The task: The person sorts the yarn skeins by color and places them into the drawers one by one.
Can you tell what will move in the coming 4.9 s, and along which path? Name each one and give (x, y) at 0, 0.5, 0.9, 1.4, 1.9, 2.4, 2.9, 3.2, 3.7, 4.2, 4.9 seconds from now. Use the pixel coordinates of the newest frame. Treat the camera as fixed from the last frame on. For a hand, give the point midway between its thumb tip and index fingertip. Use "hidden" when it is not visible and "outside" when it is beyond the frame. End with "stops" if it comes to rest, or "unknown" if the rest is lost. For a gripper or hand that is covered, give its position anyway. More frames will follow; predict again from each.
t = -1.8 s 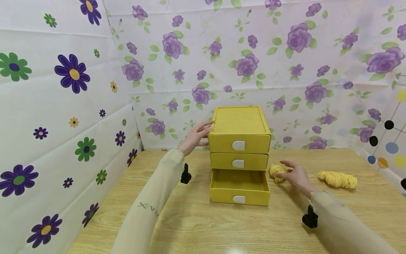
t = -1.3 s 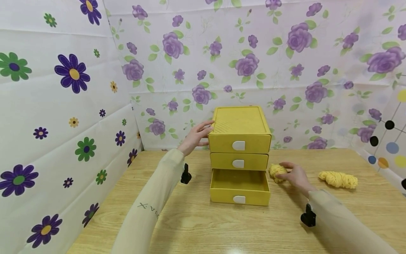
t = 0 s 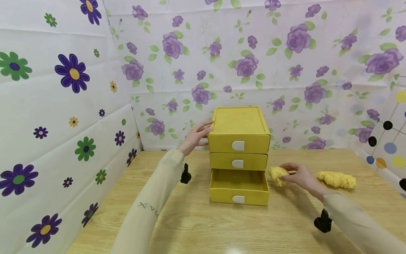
small yellow yarn skein: (278, 174) (279, 174) (274, 177) (259, 178) (245, 177) (236, 175) (228, 174) (226, 174) (225, 184) stops
right hand: (275, 170) (276, 170) (272, 173) (256, 175) (242, 174) (234, 171) (226, 169) (225, 170) (224, 170) (224, 171) (236, 174)

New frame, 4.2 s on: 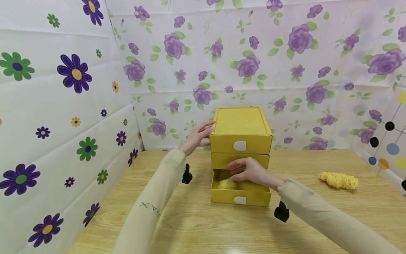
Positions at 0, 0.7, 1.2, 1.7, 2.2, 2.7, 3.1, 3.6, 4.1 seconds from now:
right hand: (225, 172) (238, 174) (250, 175) (265, 173) (281, 167) (303, 161) (311, 162) (324, 163) (331, 167)

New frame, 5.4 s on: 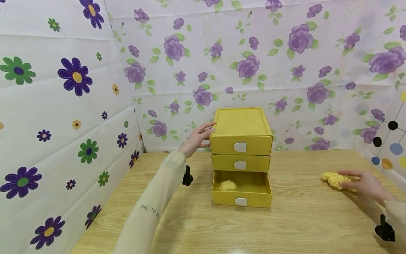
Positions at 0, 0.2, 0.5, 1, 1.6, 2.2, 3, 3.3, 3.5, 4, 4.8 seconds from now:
long yellow yarn skein: (339, 181) (340, 181) (337, 179) (326, 176) (310, 173) (294, 173) (273, 175) (263, 175) (258, 176) (251, 177) (246, 183)
right hand: (332, 176) (333, 176) (331, 175) (322, 171) (308, 169) (292, 168) (272, 172) (263, 172) (257, 173) (249, 174) (249, 173)

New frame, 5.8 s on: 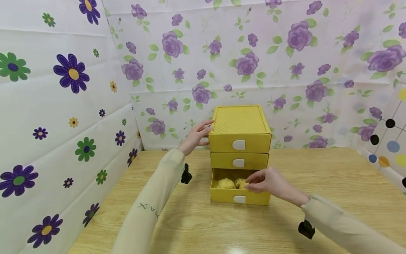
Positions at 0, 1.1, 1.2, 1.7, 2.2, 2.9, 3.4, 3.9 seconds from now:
yellow drawer with white handle: (240, 190) (240, 190) (240, 190) (240, 189) (239, 185) (239, 180) (239, 178) (239, 176)
right hand: (243, 184) (240, 197) (240, 196) (239, 194) (239, 189) (238, 182) (238, 178) (238, 176)

